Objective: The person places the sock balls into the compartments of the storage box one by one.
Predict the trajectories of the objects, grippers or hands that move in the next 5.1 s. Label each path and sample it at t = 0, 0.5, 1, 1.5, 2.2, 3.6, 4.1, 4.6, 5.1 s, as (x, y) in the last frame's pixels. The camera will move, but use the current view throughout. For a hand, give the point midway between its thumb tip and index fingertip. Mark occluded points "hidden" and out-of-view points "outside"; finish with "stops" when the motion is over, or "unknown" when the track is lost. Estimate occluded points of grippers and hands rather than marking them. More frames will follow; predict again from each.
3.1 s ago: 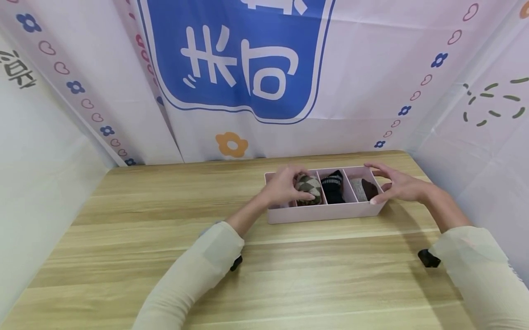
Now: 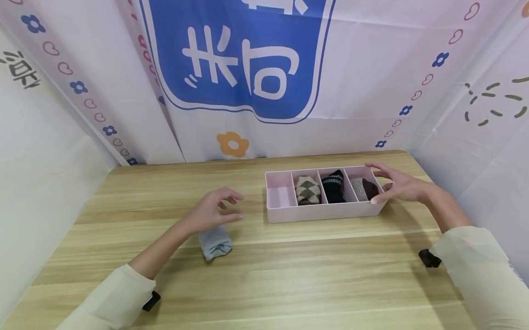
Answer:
light blue sock ball: (215, 242) (215, 242) (215, 242) (216, 239) (222, 237) (246, 211) (255, 199) (267, 188) (280, 185)
left hand: (236, 208) (227, 218) (219, 231) (217, 235) (222, 230) (242, 206) (250, 192) (261, 181) (274, 178)

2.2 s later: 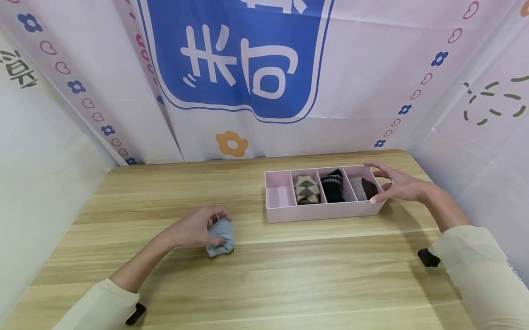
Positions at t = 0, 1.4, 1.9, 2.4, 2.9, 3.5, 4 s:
light blue sock ball: (221, 237) (245, 211) (254, 199) (266, 188) (279, 185) (280, 192) (279, 194)
left hand: (221, 230) (241, 205) (249, 192) (260, 180) (273, 178) (277, 190) (276, 188)

